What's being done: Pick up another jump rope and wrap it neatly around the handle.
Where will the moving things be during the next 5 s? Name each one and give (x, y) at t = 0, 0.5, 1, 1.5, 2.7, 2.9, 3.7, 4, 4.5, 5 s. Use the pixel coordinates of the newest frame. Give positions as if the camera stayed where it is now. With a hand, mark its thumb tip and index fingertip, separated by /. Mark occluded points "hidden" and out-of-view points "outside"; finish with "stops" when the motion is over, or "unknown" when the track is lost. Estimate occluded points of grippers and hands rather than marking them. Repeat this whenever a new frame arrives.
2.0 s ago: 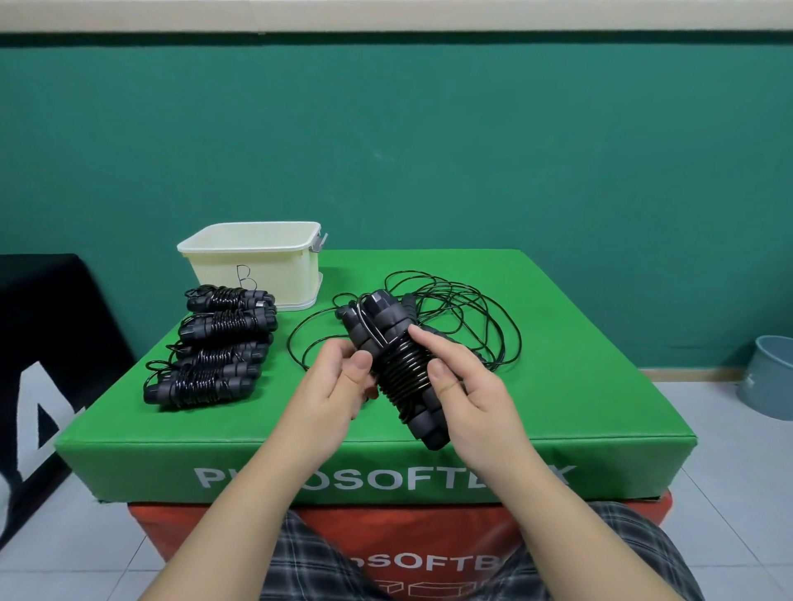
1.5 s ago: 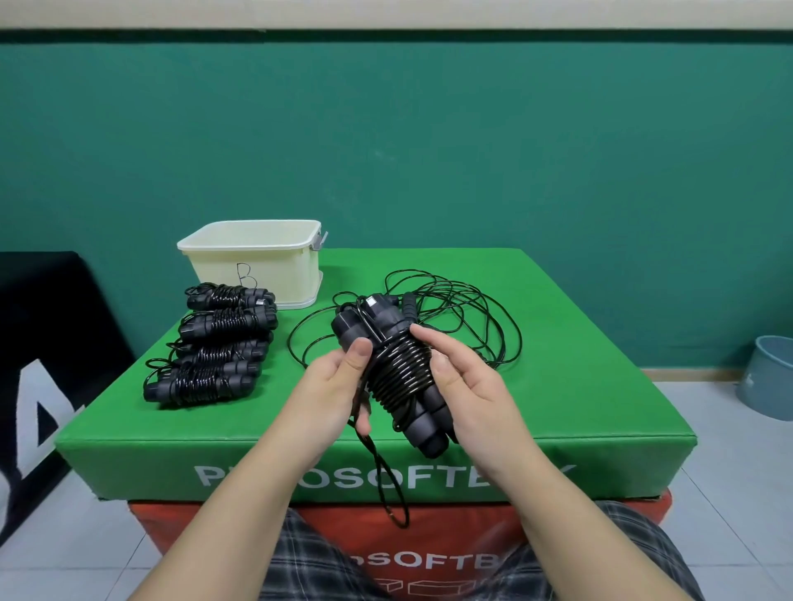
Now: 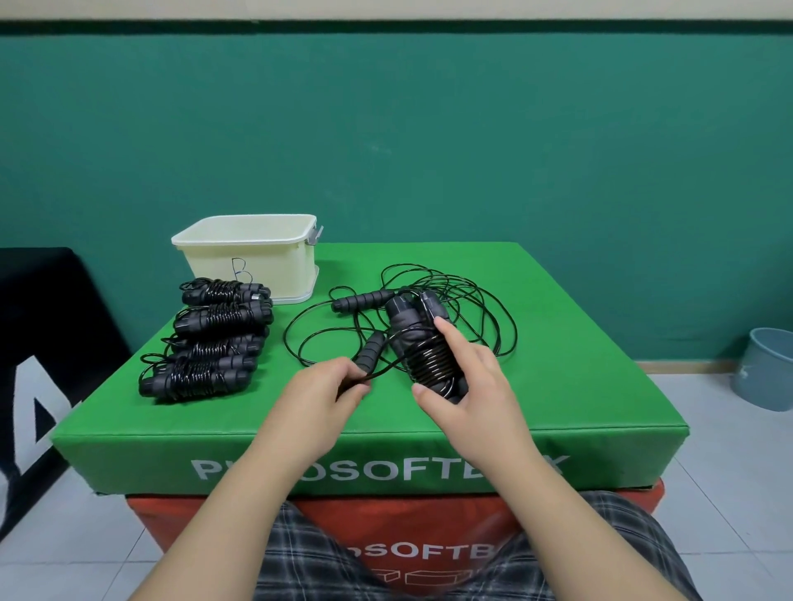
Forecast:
black jump rope with foam handles: (429, 352) (427, 349) (417, 359) (408, 368) (403, 366) (407, 370) (386, 379) (404, 381) (420, 383) (413, 386)
left hand: (367, 378)/(368, 377) (359, 388)/(361, 384) (383, 357)/(382, 369) (370, 358)/(368, 376) (381, 361)/(384, 381) (372, 362)/(378, 387) (368, 351)/(358, 394) (388, 372)/(369, 397) (388, 373)/(388, 375) (379, 365)/(376, 392)
right hand: (411, 386)/(431, 313) (411, 376)/(432, 307) (404, 390)/(420, 316) (395, 401)/(409, 325) (387, 396)/(406, 328) (400, 388)/(404, 331) (393, 378)/(383, 340) (389, 417)/(400, 337) (404, 407)/(414, 350) (397, 403)/(403, 348)

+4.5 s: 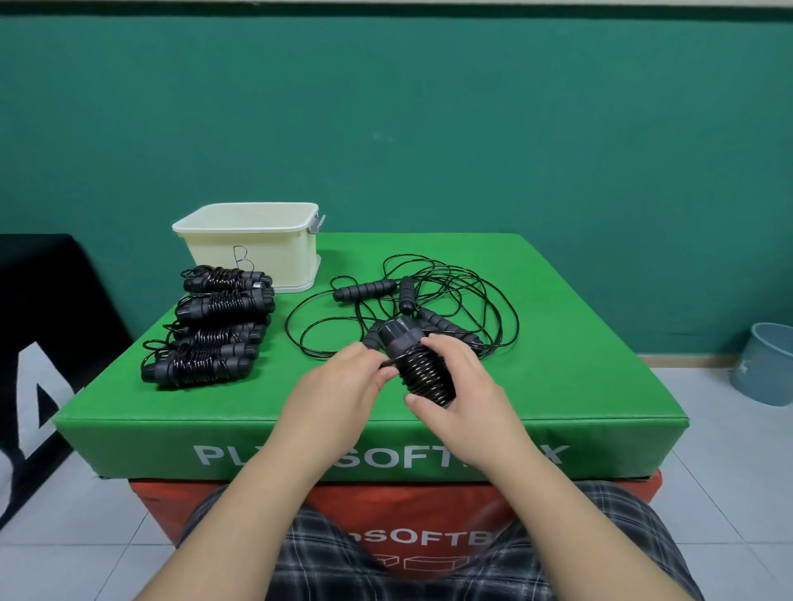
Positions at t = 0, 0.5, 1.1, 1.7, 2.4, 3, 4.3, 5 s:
black jump rope with foam handles: (423, 371) (415, 373) (397, 394) (418, 404) (402, 404) (404, 406) (406, 408) (419, 421)
left hand: (391, 360)/(391, 362) (382, 352)/(378, 379) (381, 350)/(386, 372) (417, 371)/(414, 373) (412, 365)/(389, 363) (414, 370)/(386, 335) (409, 363)/(392, 331) (417, 377)/(407, 345)
right hand: (406, 395)/(417, 338) (400, 390)/(406, 336) (410, 366)/(395, 334) (424, 358)/(421, 342) (429, 354)/(420, 312) (427, 336)/(413, 333) (468, 330)/(466, 314) (438, 340)/(431, 323)

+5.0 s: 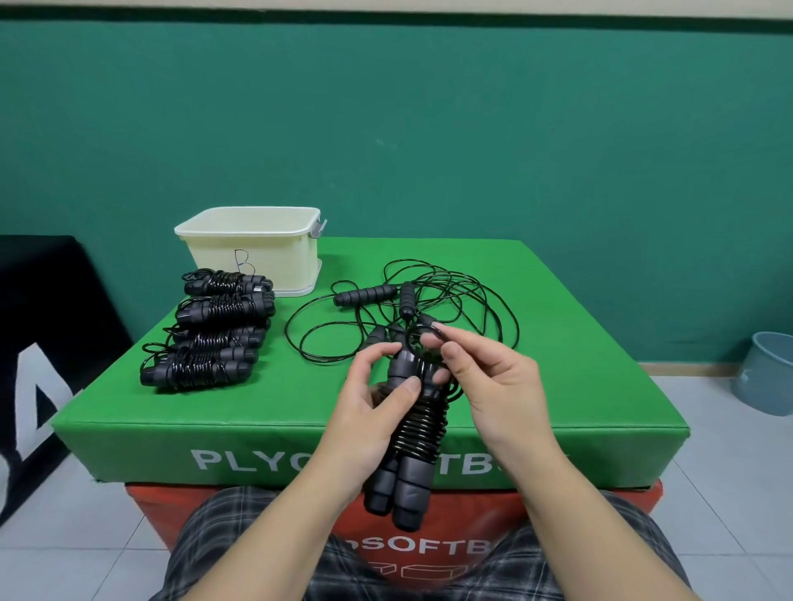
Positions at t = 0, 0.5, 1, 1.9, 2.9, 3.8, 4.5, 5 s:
black jump rope with foam handles: (418, 429) (399, 413) (393, 422) (401, 441) (407, 433) (392, 423) (404, 427) (391, 429)
left hand: (416, 384)/(407, 351) (405, 371)/(389, 334) (409, 383)/(375, 345) (392, 383)/(403, 389) (390, 372)/(391, 368) (388, 372)/(382, 360) (392, 363)/(408, 362) (383, 363)/(395, 373)
right hand: (437, 347)/(430, 330) (422, 361)/(422, 328) (415, 379)/(418, 373) (405, 381)/(409, 386) (401, 375)/(407, 378) (407, 378)/(402, 368) (418, 371)/(410, 363) (419, 376)/(416, 369)

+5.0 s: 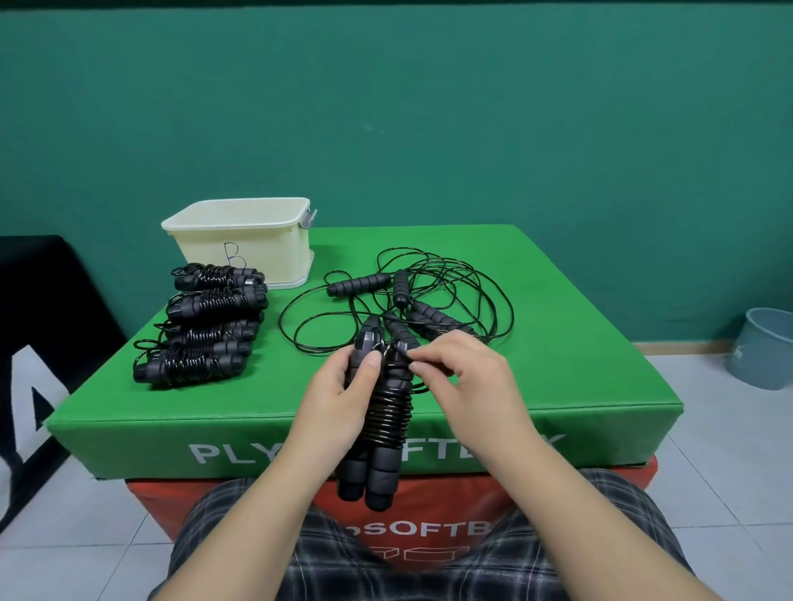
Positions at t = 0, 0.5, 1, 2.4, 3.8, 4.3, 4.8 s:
black jump rope with foam handles: (385, 415) (390, 412) (385, 397) (389, 384) (420, 372) (424, 365) (430, 365)
left hand: (375, 350)/(387, 360) (372, 345)/(393, 349) (351, 332)/(378, 339) (370, 323)/(365, 352) (397, 354)/(369, 379) (404, 363)/(393, 403) (400, 358)/(380, 384)
right hand: (412, 361)/(408, 355) (400, 362)/(395, 344) (415, 371)/(398, 361) (399, 369)/(386, 327) (392, 390)/(425, 318) (398, 379)/(431, 321) (401, 377)/(431, 310)

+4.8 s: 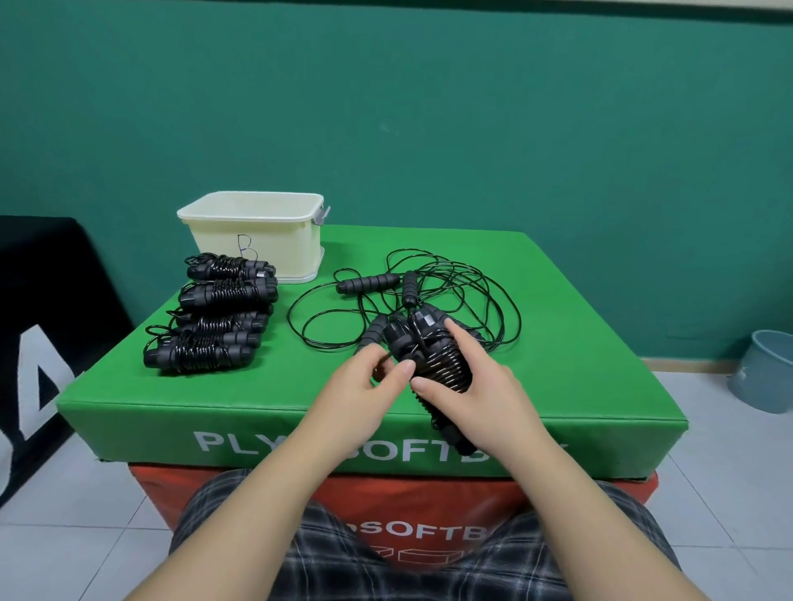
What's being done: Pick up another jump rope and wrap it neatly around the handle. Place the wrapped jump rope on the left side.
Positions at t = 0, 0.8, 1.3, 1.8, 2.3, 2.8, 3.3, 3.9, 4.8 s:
black jump rope with foam handles: (441, 367) (446, 366) (422, 357) (407, 354) (339, 336) (221, 313) (212, 318) stops
black jump rope with foam handles: (389, 281) (389, 281) (389, 281) (389, 281) (389, 281) (389, 281) (389, 281) (389, 281) (388, 298)
left hand: (412, 358)/(391, 382) (388, 367)/(401, 382) (385, 398)/(410, 396) (356, 352)/(364, 366) (293, 322)/(318, 330) (197, 303)/(206, 315) (249, 329)/(227, 335) (322, 327)/(306, 317) (326, 330)/(322, 320)
right hand: (412, 377)/(444, 312) (423, 367)/(449, 325) (406, 362)/(428, 324) (382, 367)/(416, 335) (341, 338)/(352, 311) (351, 340)/(351, 325) (370, 340)/(364, 324) (417, 313)/(415, 298) (398, 299)/(388, 282)

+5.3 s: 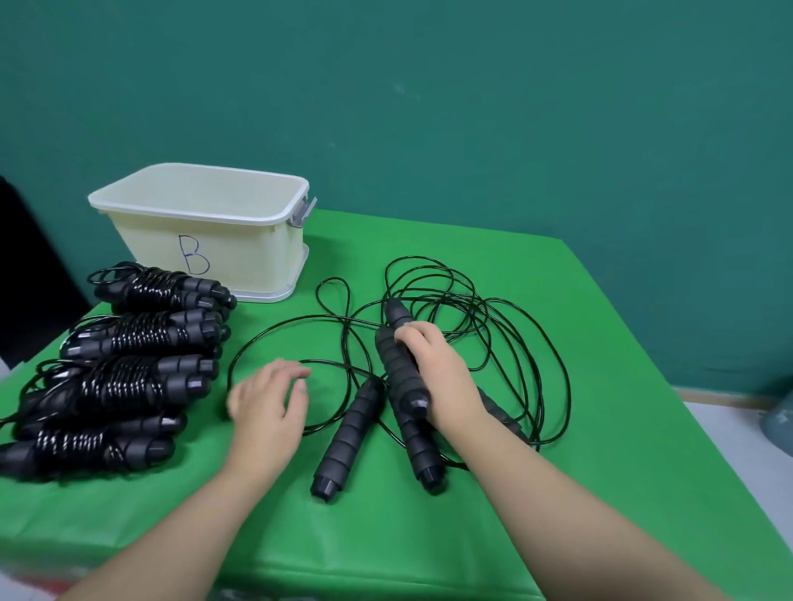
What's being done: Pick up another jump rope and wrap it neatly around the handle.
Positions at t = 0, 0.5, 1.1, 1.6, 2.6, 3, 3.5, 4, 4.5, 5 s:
black jump rope with foam handles: (403, 359) (402, 423) (387, 437) (388, 440) (452, 456) (525, 445) (543, 496) (468, 592) outside (435, 584)
left hand: (300, 380)/(312, 378) (397, 400)/(394, 378) (397, 393)/(360, 368) (390, 390)/(352, 380) (257, 260)/(273, 262) (225, 285)/(259, 293) (295, 358)/(329, 363) (424, 559)/(418, 529) outside/(392, 578) (379, 526)/(387, 568)
right hand: (404, 373)/(388, 340) (396, 419)/(390, 389) (387, 471)/(397, 415) (386, 485)/(398, 416) (458, 492)/(475, 417) (498, 482)/(538, 452) (522, 573)/(558, 484) outside/(497, 515) outside/(465, 464) outside/(490, 523)

